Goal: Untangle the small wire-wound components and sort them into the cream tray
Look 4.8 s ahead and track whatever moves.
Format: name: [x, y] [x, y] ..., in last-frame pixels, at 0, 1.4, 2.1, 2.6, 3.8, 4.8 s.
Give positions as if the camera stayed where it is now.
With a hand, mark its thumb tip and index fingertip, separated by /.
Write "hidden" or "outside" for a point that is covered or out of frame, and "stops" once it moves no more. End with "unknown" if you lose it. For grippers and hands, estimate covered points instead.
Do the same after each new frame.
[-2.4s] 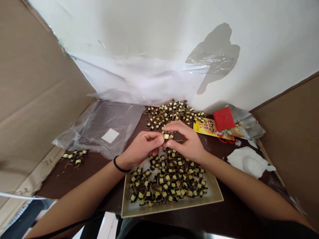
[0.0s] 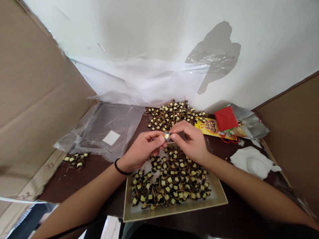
small yellow and black wire-wound component: [167, 136] [163, 132] [108, 116] [115, 115] stops
small yellow and black wire-wound component: hidden hidden hidden hidden [153, 121] [160, 127]
left hand: [168, 137]/[164, 145] [164, 132]/[165, 138] [112, 117]/[110, 116] [136, 118]/[139, 117] [153, 121]/[152, 118] [160, 130]/[159, 120]
right hand: [171, 133]/[172, 136] [179, 129]/[173, 124] [173, 132]/[176, 146] [170, 132]/[176, 145] [167, 134]/[173, 145] [163, 127]/[160, 119]

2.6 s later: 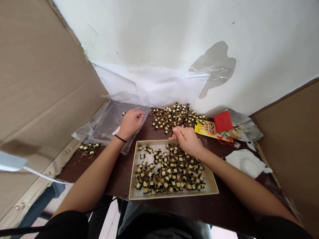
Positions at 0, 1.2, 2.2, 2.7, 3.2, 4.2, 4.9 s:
small yellow and black wire-wound component: hidden [157, 119] [163, 125] [164, 127] [163, 128] stops
left hand: [142, 116]/[145, 115] [158, 119]/[156, 117] [163, 127]/[162, 119] [163, 130]/[163, 120] [164, 129]/[165, 123] [165, 130]/[165, 126] [164, 128]/[162, 125]
right hand: [172, 128]/[176, 140] [169, 131]/[174, 141] [166, 125]/[164, 118] [166, 124]/[166, 122] [167, 124]/[166, 126] stops

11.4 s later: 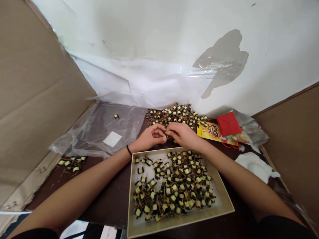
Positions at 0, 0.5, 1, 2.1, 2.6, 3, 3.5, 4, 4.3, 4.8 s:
left hand: [169, 141]/[165, 132] [168, 140]/[164, 132] [168, 137]/[165, 131] [168, 135]/[165, 132] [167, 132]/[164, 130] [170, 133]/[165, 124] [167, 139]/[162, 133] [166, 139]/[162, 133] [166, 140]/[162, 134] [169, 143]/[163, 136]

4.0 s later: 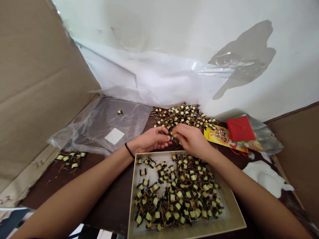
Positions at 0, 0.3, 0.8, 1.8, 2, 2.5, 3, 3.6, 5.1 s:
small yellow and black wire-wound component: [171, 137] [171, 138] [170, 139] [171, 137] [171, 139] [172, 135] [181, 126] [183, 133] [182, 132]
left hand: [172, 140]/[167, 133] [173, 141]/[168, 135] [176, 145]/[169, 137] [175, 141]/[168, 133] [175, 142]/[169, 135] [172, 139]/[172, 130] [186, 126]/[182, 124] [189, 137]/[182, 131] [189, 132]/[181, 122]
right hand: [176, 134]/[173, 139] [175, 135]/[173, 139] [174, 137]/[171, 142] [176, 134]/[174, 139] [174, 135]/[172, 140] [173, 131]/[172, 129] [184, 124]/[180, 121] [186, 135]/[183, 129] [184, 134]/[181, 129]

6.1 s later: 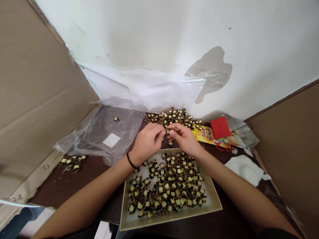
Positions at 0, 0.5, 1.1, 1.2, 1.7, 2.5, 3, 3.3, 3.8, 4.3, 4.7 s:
left hand: [164, 131]/[164, 137] [164, 134]/[164, 138] [162, 127]/[162, 124] [165, 129]/[164, 124] [165, 129]/[163, 126] [167, 133]/[165, 128] [169, 136]/[164, 132] [168, 135]/[165, 130] [166, 134]/[163, 127] stops
right hand: [167, 131]/[167, 130] [168, 131]/[167, 130] [168, 130]/[165, 128] [168, 131]/[165, 128] [169, 129]/[166, 129] [168, 131]/[170, 133] [166, 133]/[171, 136] [166, 133]/[170, 135] [170, 136]/[165, 131] [168, 135]/[162, 135] [171, 132]/[165, 135]

